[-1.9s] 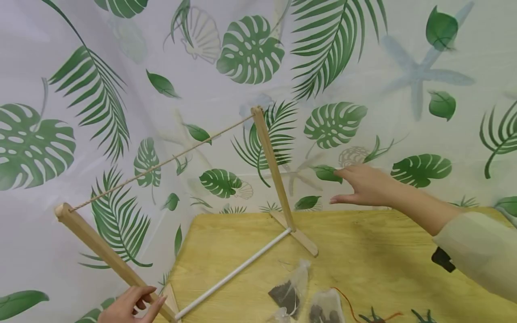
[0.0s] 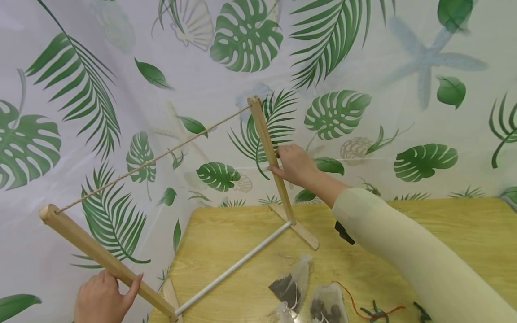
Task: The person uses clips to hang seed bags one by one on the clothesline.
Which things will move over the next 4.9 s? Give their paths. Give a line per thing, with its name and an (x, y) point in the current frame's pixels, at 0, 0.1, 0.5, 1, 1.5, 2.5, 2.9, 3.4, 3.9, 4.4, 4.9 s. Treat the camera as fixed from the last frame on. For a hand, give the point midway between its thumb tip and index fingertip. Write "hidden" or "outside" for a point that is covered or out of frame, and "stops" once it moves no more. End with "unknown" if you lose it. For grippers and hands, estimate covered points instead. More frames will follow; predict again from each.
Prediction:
wooden clothesline rack: (198, 215) (198, 216) (199, 214) (219, 205) (245, 196) (302, 183) (325, 179) (346, 180) (351, 183) stops
left hand: (147, 276) (147, 276) (146, 272) (159, 251) (181, 233) (225, 209) (246, 198) (263, 193) (268, 197) (271, 214) (292, 253)
right hand: (281, 165) (281, 165) (281, 162) (301, 158) (331, 159) (400, 164) (427, 163) (450, 165) (454, 172) (452, 188) (425, 226)

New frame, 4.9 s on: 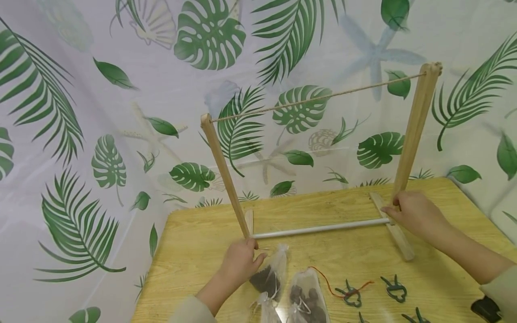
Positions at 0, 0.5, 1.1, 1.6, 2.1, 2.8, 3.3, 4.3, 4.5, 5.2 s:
mesh bag of pale seeds: (297, 315) (297, 315) (297, 315) (298, 315) (302, 316) (314, 317) (310, 290) (338, 211) (346, 202) (367, 167)
dark green plastic clip: (395, 289) (395, 289) (395, 289) hidden hidden (385, 240) (381, 215) (400, 155) (402, 141) (410, 84)
left hand: (269, 244) (283, 274) (302, 300) (308, 306) (312, 307) (319, 308) (319, 265) (342, 189) (350, 178) (375, 141)
right hand: (385, 207) (379, 243) (381, 268) unknown

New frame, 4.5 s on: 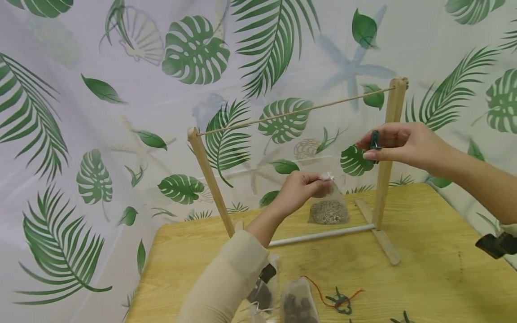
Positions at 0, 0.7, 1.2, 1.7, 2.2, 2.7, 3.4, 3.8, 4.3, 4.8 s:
mesh bag of pale seeds: (328, 205) (345, 171) (355, 159) (359, 146) (364, 145) (366, 148) (358, 146) stops
dark green plastic clip: (374, 145) (376, 93) (372, 84) (366, 95) (368, 98) (367, 98) (365, 108) stops
left hand: (332, 182) (353, 147) (359, 132) (361, 118) (364, 111) (363, 115) (365, 157) (361, 205) (336, 237) (307, 257)
right hand: (365, 151) (367, 96) (363, 88) (359, 97) (360, 100) (358, 101) (364, 109) (367, 132) (362, 175) (348, 215)

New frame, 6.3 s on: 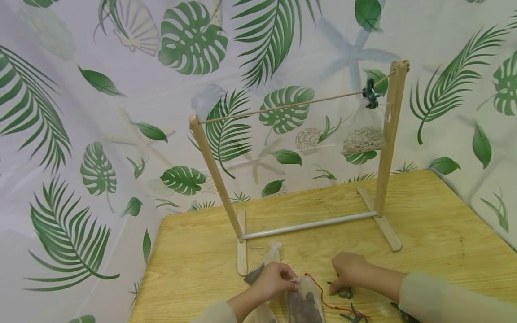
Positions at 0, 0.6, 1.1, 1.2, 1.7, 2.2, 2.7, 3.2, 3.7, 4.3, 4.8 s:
mesh bag of dark seeds with red drawstring: (305, 301) (307, 296) (308, 293) (308, 293) (307, 281) (310, 265) (313, 241) (317, 214) (324, 180) (327, 151) (329, 140)
dark green plastic clip: (343, 290) (338, 272) (334, 259) (334, 258) (336, 234) (340, 217) (342, 190) (347, 163) (344, 138) (344, 96) (332, 92)
left hand: (304, 275) (306, 267) (304, 263) (303, 263) (307, 258) (311, 242) (314, 219) (317, 190) (323, 156) (324, 127) (326, 114)
right hand: (338, 276) (339, 266) (337, 261) (335, 259) (331, 236) (335, 216) (336, 194) (339, 167) (337, 146) (335, 108) (325, 96)

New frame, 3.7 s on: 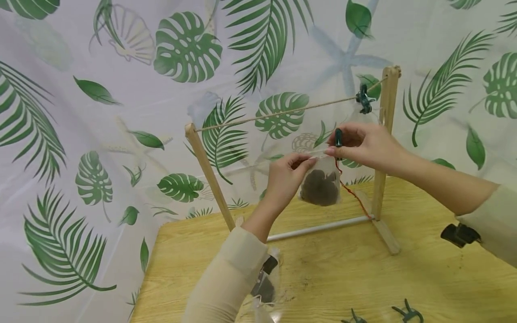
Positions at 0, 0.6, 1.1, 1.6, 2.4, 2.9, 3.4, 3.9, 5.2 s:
mesh bag of dark seeds with red drawstring: (320, 184) (322, 155) (324, 144) (324, 141) (323, 148) stops
dark green plastic clip: (338, 142) (336, 101) (325, 96) (325, 103) (327, 111) stops
left hand: (318, 160) (319, 131) (320, 119) (320, 113) (322, 122) (318, 136) (313, 173) (308, 213) (269, 289)
right hand: (331, 149) (328, 112) (318, 101) (317, 105) (329, 104) (361, 129) (359, 161) (347, 203) (347, 294)

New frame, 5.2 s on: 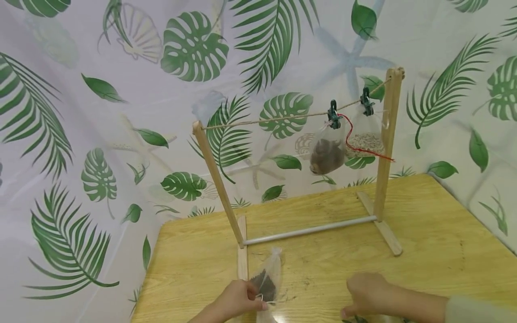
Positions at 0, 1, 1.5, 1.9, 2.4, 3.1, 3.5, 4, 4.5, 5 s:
mesh bag of brown seeds with white drawstring: (265, 315) (265, 312) (268, 314) (270, 312) (276, 291) (266, 252) (265, 229) (271, 209) (280, 182) (287, 168)
dark green plastic clip: (355, 319) (342, 302) (336, 294) (335, 282) (334, 272) (337, 225) (339, 186) (328, 148) (315, 128) (302, 107)
left hand: (271, 289) (269, 301) (272, 304) (276, 299) (279, 275) (270, 233) (269, 211) (272, 186) (281, 160) (288, 147)
right hand: (349, 295) (351, 301) (341, 291) (330, 284) (327, 274) (328, 227) (329, 194) (319, 162) (306, 135) (293, 111)

